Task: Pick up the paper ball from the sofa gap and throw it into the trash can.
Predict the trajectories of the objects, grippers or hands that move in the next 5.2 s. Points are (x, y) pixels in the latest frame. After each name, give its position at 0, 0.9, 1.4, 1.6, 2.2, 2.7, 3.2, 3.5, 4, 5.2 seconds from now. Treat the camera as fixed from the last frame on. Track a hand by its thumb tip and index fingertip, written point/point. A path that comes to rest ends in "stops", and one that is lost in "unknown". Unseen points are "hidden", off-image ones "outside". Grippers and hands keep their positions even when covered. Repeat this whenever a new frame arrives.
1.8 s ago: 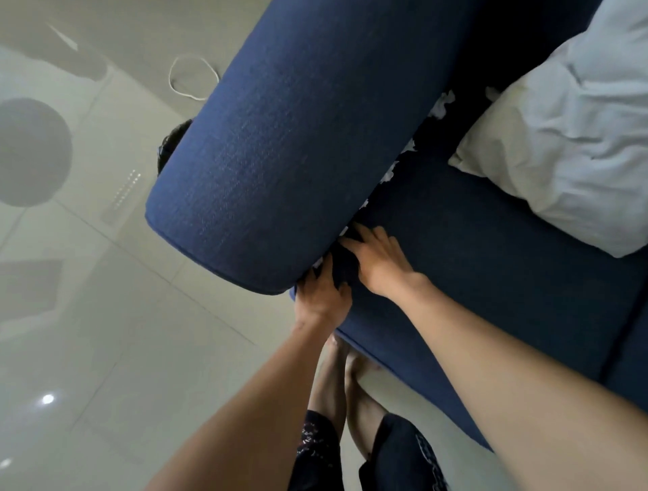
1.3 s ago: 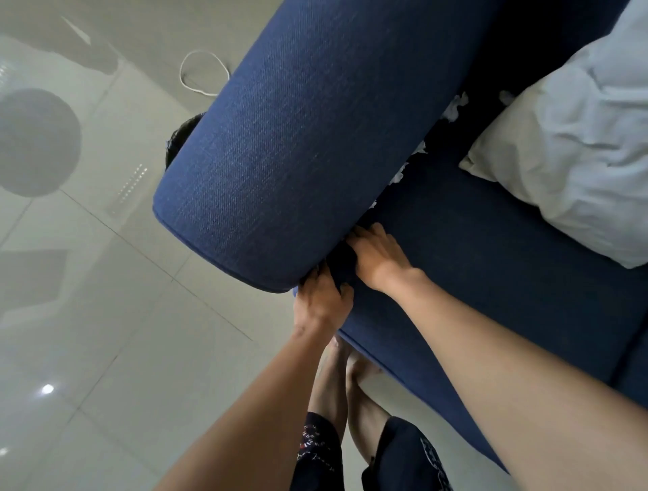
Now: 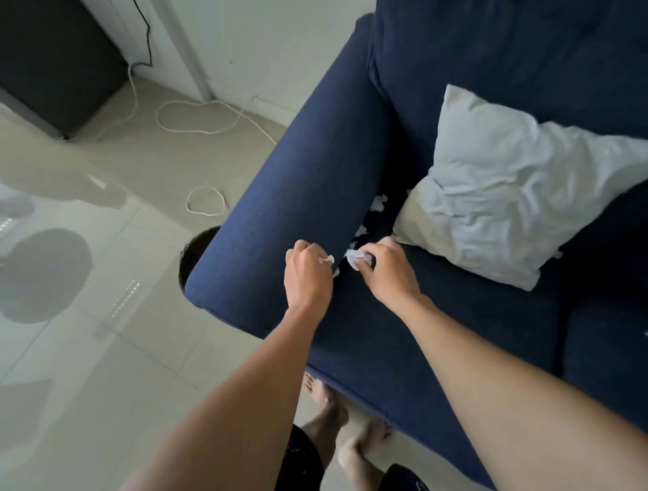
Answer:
crumpled white paper ball: (326, 260) (162, 197) (159, 234) stops
crumpled white paper ball: (356, 257) (172, 172) (142, 193) (153, 207) stops
crumpled white paper ball: (335, 272) (335, 272) (335, 272) (335, 272) (335, 272) (335, 272) (335, 272) (336, 271) (337, 268) (255, 185)
crumpled white paper ball: (351, 246) (351, 246) (351, 246) (351, 246) (351, 246) (351, 246) (351, 246) (351, 246) (351, 247) (280, 177)
left hand: (320, 258)/(325, 261) (168, 199)/(171, 201) (163, 219)/(166, 226) (168, 213)/(167, 220) (282, 184)/(270, 188) (349, 277)/(337, 274) (349, 287)/(338, 269) (350, 280)/(336, 260) (351, 279)/(338, 267) (248, 181)/(257, 182)
right hand: (358, 256)/(361, 257) (197, 191)/(201, 193) (192, 211)/(187, 209) (198, 201)/(198, 196) (313, 185)/(317, 168) (374, 267)/(374, 250) (363, 270)/(351, 253) (364, 268)/(344, 254) (364, 266)/(352, 253) (289, 174)/(288, 179)

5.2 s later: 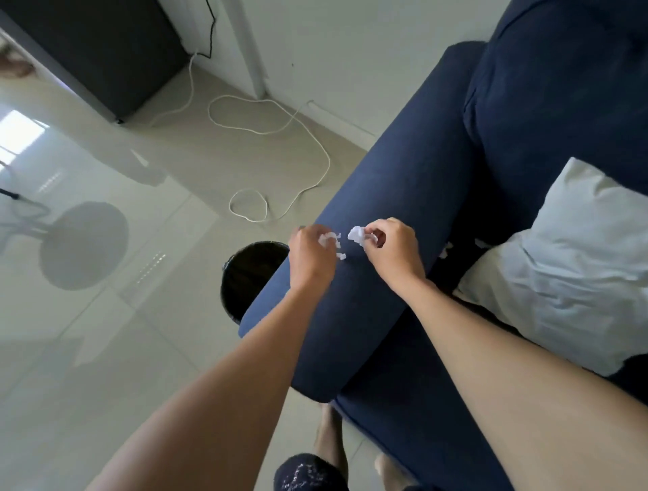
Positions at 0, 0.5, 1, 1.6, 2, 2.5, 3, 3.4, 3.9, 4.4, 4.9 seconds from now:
crumpled white paper ball: (331, 242) (221, 251) (223, 266) hidden hidden hidden hidden hidden hidden hidden hidden
crumpled white paper ball: (357, 235) (244, 238) (235, 262) hidden hidden hidden hidden hidden hidden hidden hidden
crumpled white paper ball: (418, 277) (418, 277) (418, 277) (418, 277) (418, 277) (418, 277) (418, 277) (420, 277) (422, 276) (462, 274) (393, 260)
crumpled white paper ball: (446, 250) (446, 250) (446, 250) (446, 250) (446, 250) (446, 250) (446, 250) (440, 248) (452, 248) (524, 253) (457, 245)
left hand: (325, 237)/(332, 237) (215, 249)/(218, 246) (208, 264)/(211, 260) (312, 227)/(297, 216) (452, 262)/(424, 248) (477, 302)/(456, 278) (442, 294)/(426, 272) (437, 289)/(424, 267) (436, 287)/(427, 279) (483, 270)/(470, 282) (393, 262)/(402, 288)
right hand: (369, 234)/(366, 238) (253, 234)/(251, 238) (252, 252)/(249, 242) (345, 216)/(354, 198) (496, 262)/(498, 240) (500, 293)/(498, 275) (451, 263)/(442, 251) (430, 261)/(430, 246) (452, 258)/(445, 251) (526, 263)/(511, 257) (458, 248)/(451, 231)

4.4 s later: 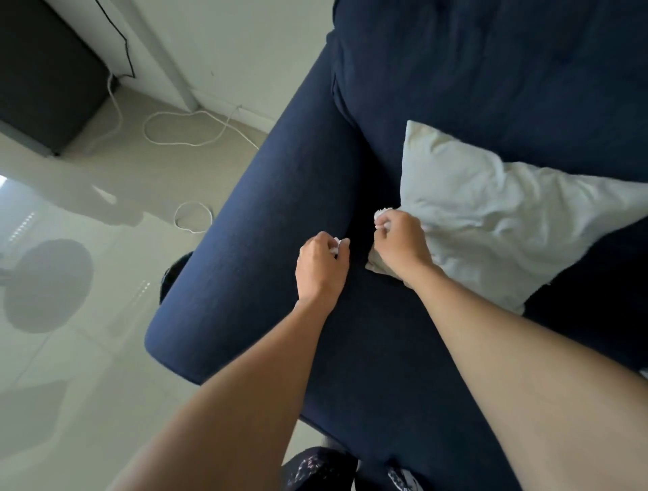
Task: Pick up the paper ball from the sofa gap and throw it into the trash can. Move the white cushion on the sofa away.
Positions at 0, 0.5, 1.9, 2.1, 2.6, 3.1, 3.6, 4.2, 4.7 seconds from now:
crumpled white paper ball: (335, 246) (245, 242) (121, 268) hidden hidden hidden hidden hidden hidden
crumpled white paper ball: (383, 217) (288, 217) (130, 253) (135, 274) hidden hidden hidden hidden hidden
white cushion: (491, 218) (491, 218) (491, 218) (491, 218) (491, 218) (491, 218) (455, 237) (437, 278) (408, 353)
left hand: (344, 238)/(338, 252) (239, 243)/(245, 266) (110, 266)/(120, 266) (112, 245)/(119, 245) (243, 177)/(244, 170) (448, 197)/(442, 167) (495, 206)/(487, 155) (469, 312)/(477, 246) (427, 411)/(421, 368)
right hand: (386, 226)/(376, 222) (293, 220)/(292, 205) (146, 253)/(152, 248) (144, 237)/(153, 225) (267, 176)/(284, 160) (487, 208)/(502, 194) (510, 231)/(549, 179) (489, 318)/(506, 275) (450, 401)/(475, 390)

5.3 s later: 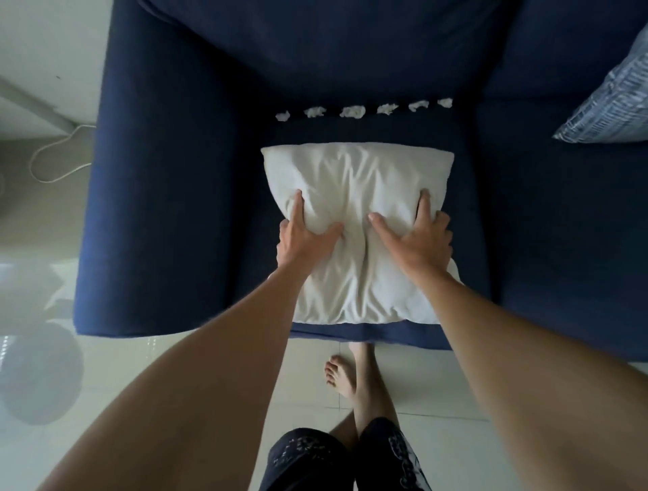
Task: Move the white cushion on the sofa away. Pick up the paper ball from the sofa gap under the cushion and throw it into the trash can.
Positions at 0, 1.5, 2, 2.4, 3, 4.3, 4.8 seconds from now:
white cushion: (359, 233) (365, 279) stops
crumpled white paper ball: (282, 116) (282, 116) (282, 116) (283, 118) (276, 112) outside (49, 270)
crumpled white paper ball: (315, 111) (315, 111) (315, 111) (314, 113) (300, 99) outside (36, 257)
left hand: (341, 221)/(296, 191) (287, 102)/(265, 89) (289, 130)/(282, 113) (294, 128)/(292, 116) (276, 103)/(271, 110) outside (26, 267)/(32, 273)
right hand: (374, 212)/(426, 189) (310, 106)/(331, 82) (300, 133)/(304, 112) (302, 127)/(308, 114) (296, 96)/(301, 99) outside/(2, 166) (32, 238)/(39, 233)

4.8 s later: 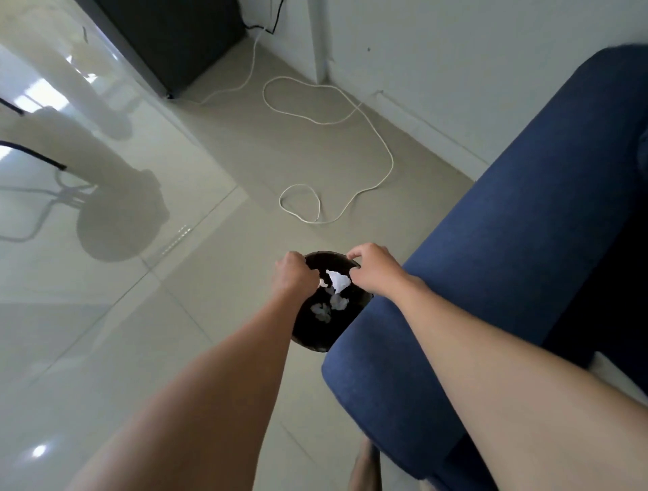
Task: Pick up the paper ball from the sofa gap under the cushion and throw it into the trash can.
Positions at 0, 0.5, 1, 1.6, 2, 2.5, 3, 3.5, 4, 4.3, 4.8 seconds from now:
crumpled white paper ball: outside outside outside outside outside outside outside outside (642, 306) (495, 258) (327, 257)
crumpled white paper ball: outside outside outside outside outside outside outside outside outside (564, 263) (381, 255)
left hand: (314, 271)/(307, 273) (456, 259)/(432, 250) outside outside outside outside outside outside outside (508, 263)/(501, 250) (329, 256)/(328, 251)
right hand: (356, 268)/(350, 254) (495, 265)/(495, 243) outside outside outside outside outside outside outside (584, 270)/(567, 271) (382, 253)/(380, 254)

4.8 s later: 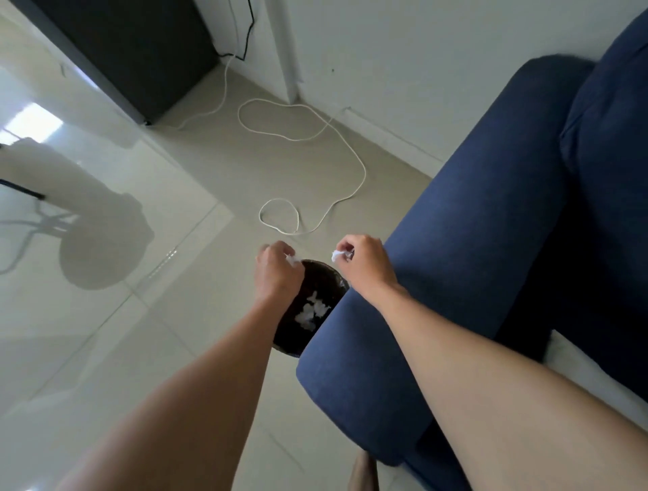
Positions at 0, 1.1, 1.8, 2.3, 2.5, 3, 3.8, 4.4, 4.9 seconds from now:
crumpled white paper ball: outside outside outside outside outside outside outside outside (463, 234)
crumpled white paper ball: outside outside outside outside outside outside outside outside (515, 246)
left hand: (292, 260)/(292, 255) (595, 277)/(566, 250) outside outside outside outside outside outside (461, 236)/(467, 234)
right hand: (341, 253)/(339, 254) (624, 290)/(623, 270) outside outside outside outside outside outside (517, 249)/(510, 245)

